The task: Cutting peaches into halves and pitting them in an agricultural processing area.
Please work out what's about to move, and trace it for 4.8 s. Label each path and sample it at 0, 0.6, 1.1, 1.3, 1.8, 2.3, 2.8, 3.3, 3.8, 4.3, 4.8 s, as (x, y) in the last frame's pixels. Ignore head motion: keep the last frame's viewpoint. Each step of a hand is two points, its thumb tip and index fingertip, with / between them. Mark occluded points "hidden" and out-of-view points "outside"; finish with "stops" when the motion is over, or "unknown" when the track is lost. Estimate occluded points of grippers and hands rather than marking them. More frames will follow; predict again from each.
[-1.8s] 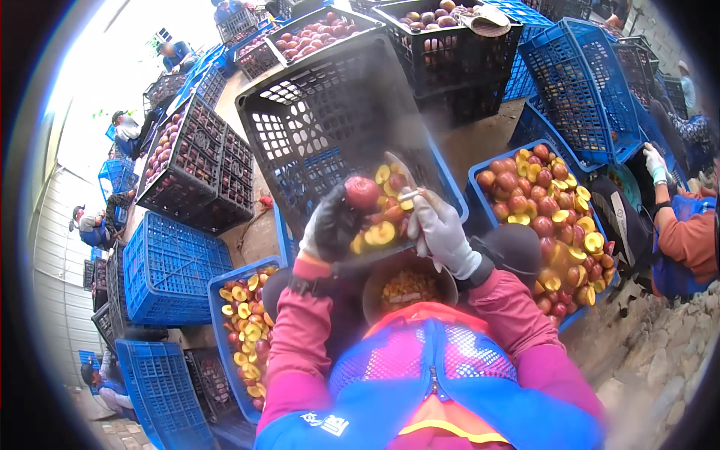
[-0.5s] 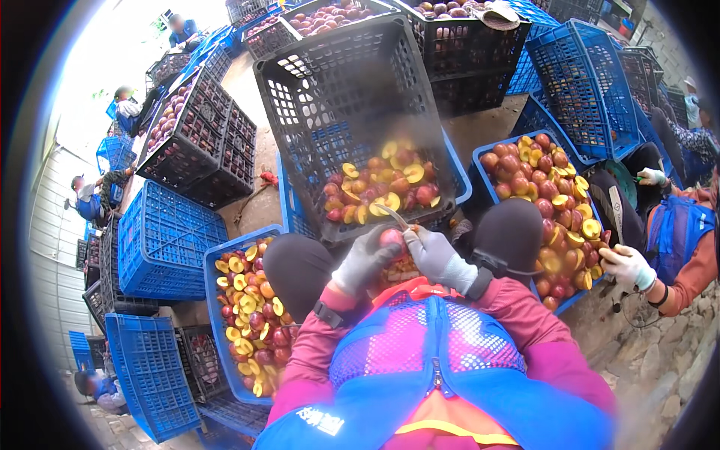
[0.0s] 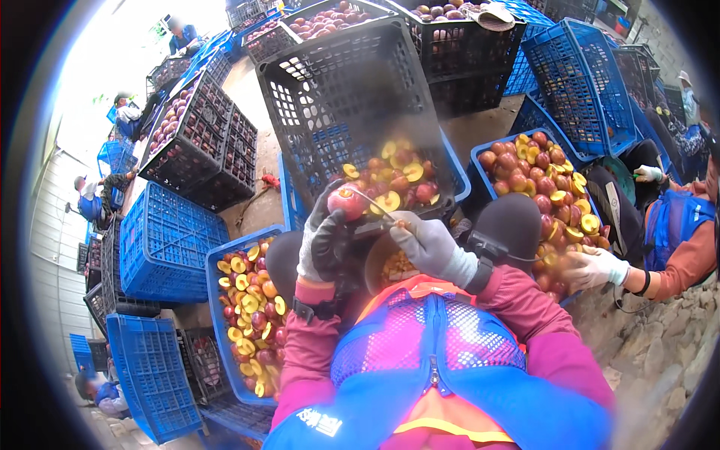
red-handled curved knife: (394, 220) (393, 230) (391, 235) (395, 240) (419, 215) (411, 222) (432, 199) (442, 159) (450, 175) (445, 177) (440, 183)
red peach: (347, 202) (370, 212) (366, 217) (368, 222) (402, 237) (408, 238) (368, 232) hidden hidden hidden hidden
left hand: (341, 212)/(344, 181) (369, 214)/(366, 198) (363, 209)/(363, 203) (351, 216)/(371, 222) (390, 225)/(394, 215) (401, 241)/(407, 232) (351, 218)/(369, 240) (256, 227)/(240, 222) (352, 181)/(345, 176) (360, 177)/(348, 178) (344, 175)/(338, 183)
right hand: (394, 232)/(392, 218) (392, 240)/(397, 233) (389, 244)/(397, 238) (397, 248)/(399, 233) (403, 217)/(398, 225) (395, 235)/(404, 228) (425, 173)/(416, 193) (434, 155)/(422, 162) (443, 185)/(435, 185) (438, 187)/(429, 184) (434, 185)/(424, 188)

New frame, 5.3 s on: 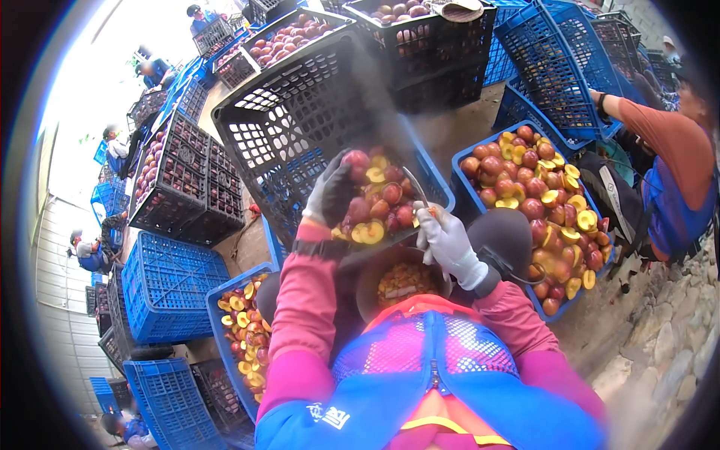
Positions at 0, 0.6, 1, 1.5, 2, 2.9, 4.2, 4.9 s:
red-handled curved knife: (428, 207) (369, 262) (383, 278) (363, 284) (365, 289) (365, 290) (373, 283) (366, 279)
red peach: (356, 165) (349, 283) (366, 297) (315, 281) (341, 283) (338, 272) (371, 293) (363, 287)
left hand: (349, 166)/(358, 156) (333, 290)/(354, 268) (371, 303)/(380, 287) (298, 288)/(312, 260) (320, 286)/(342, 270) (314, 267)/(339, 276) (369, 294)/(378, 290) (352, 278)/(368, 285)
right hand: (423, 212)/(415, 209) (369, 279)/(358, 259) (379, 286)/(378, 268) (367, 299)/(361, 284) (367, 302)/(371, 295) (369, 300)/(370, 282) (359, 293)/(374, 283) (354, 305)/(364, 278)

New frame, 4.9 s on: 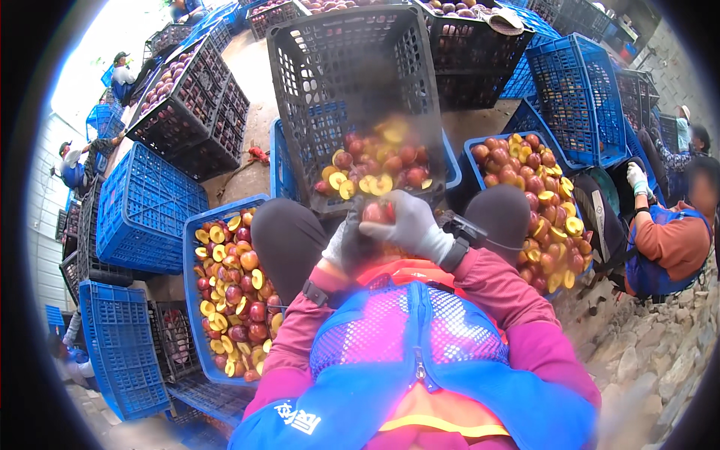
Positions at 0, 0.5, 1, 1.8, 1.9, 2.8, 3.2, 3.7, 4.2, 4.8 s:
red-handled curved knife: (385, 206) (418, 174) (431, 153) (434, 166) (436, 164) (409, 187) (397, 194) (385, 201) (380, 210) (375, 211)
red peach: (377, 216) (346, 217) hidden hidden hidden hidden hidden hidden hidden hidden
red peach: hidden hidden hidden hidden hidden (391, 204) (385, 206) (330, 181) (352, 188) (349, 191)
left hand: (367, 207)/(381, 217) (331, 200)/(348, 223) (203, 246)/(196, 250) (364, 130)/(359, 130) (367, 123)/(364, 124) (380, 197)/(401, 190) (404, 217)/(395, 191) (299, 178)/(343, 163) (344, 188)/(357, 175) (358, 191)/(350, 177)
right hand: (367, 230)/(381, 206) (400, 166)/(401, 180) (429, 141)/(418, 150) (439, 167)/(424, 170) (440, 164)/(424, 166) (408, 196)/(408, 178) (400, 206)/(401, 191) (382, 217)/(378, 196) (376, 223)/(379, 210) (372, 225)/(384, 220)

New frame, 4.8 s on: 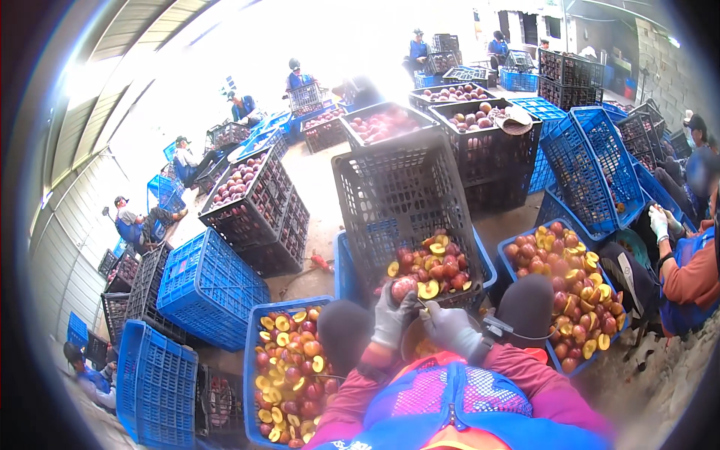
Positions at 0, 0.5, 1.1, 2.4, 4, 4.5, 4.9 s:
red-handled curved knife: (423, 305) (453, 281) (445, 289) (473, 286) (475, 276) (481, 275) (482, 275)
red peach: (404, 290) (392, 283) (430, 293) hidden hidden hidden hidden
left hand: (410, 290)/(404, 281) (380, 280)/(396, 276) (423, 293)/(430, 292) (294, 298)/(282, 294) (407, 248)/(403, 244) (412, 260)/(402, 255) (419, 265)/(412, 259)
right hand: (421, 315)/(430, 312) (438, 294)/(439, 274) (422, 295)/(426, 291) (467, 264)/(461, 273) (469, 263)/(457, 271) (478, 260)/(465, 267) (479, 261)/(467, 268)

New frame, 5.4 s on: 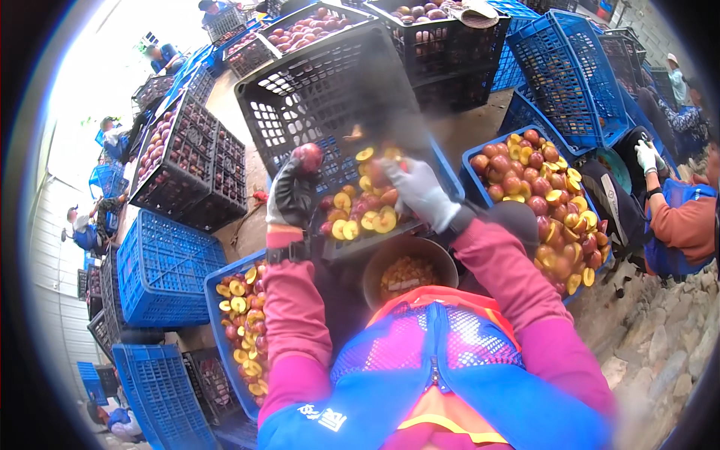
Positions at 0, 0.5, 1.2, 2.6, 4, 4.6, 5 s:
red-handled curved knife: (403, 166) (386, 232) (385, 250) (387, 266) (401, 274) (410, 255) (393, 264)
red peach: (307, 159) (349, 244) (372, 274) (358, 258) (371, 261) (391, 270) (383, 278)
left hand: (296, 161)/(301, 153) (340, 246)/(344, 226) (366, 279)/(376, 256) (349, 266)/(353, 238) (349, 250)/(378, 263) (377, 259)/(384, 256) (395, 291)/(401, 271)
right hand: (385, 163)/(386, 177) (383, 245)/(382, 247) (387, 263)/(388, 245) (386, 278)/(390, 265) (404, 282)/(401, 253) (384, 263)/(385, 258) (374, 278)/(385, 264)

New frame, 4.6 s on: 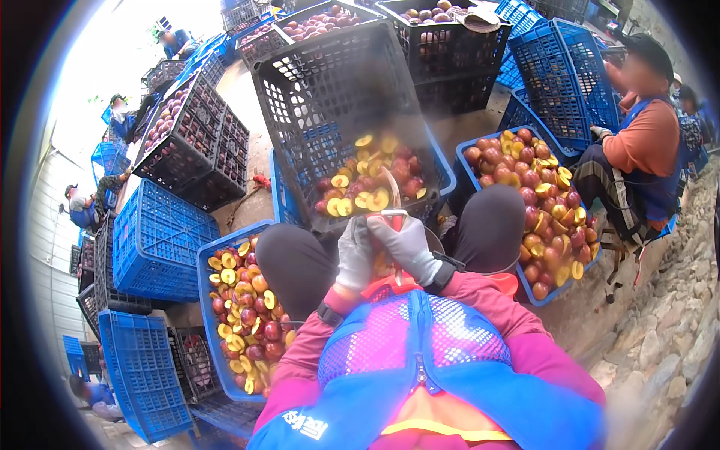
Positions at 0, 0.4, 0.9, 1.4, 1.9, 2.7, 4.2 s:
red-handled curved knife: (397, 218) (381, 225) (389, 184) (456, 158) (482, 158) (472, 150) (457, 160)
red peach: (379, 232) (370, 235) (297, 226) hidden hidden hidden hidden
left hand: (367, 219)/(374, 220) (380, 243)/(388, 228) (284, 226)/(297, 225) (358, 177)/(348, 159) (388, 188)/(386, 168) (390, 129)/(385, 121) (385, 166)/(391, 170)
right hand: (372, 222)/(374, 221) (361, 237)/(373, 225) (385, 162)/(379, 176) (457, 141)/(439, 148) (486, 141)/(465, 149) (473, 143)/(455, 151) (459, 150)/(443, 155)

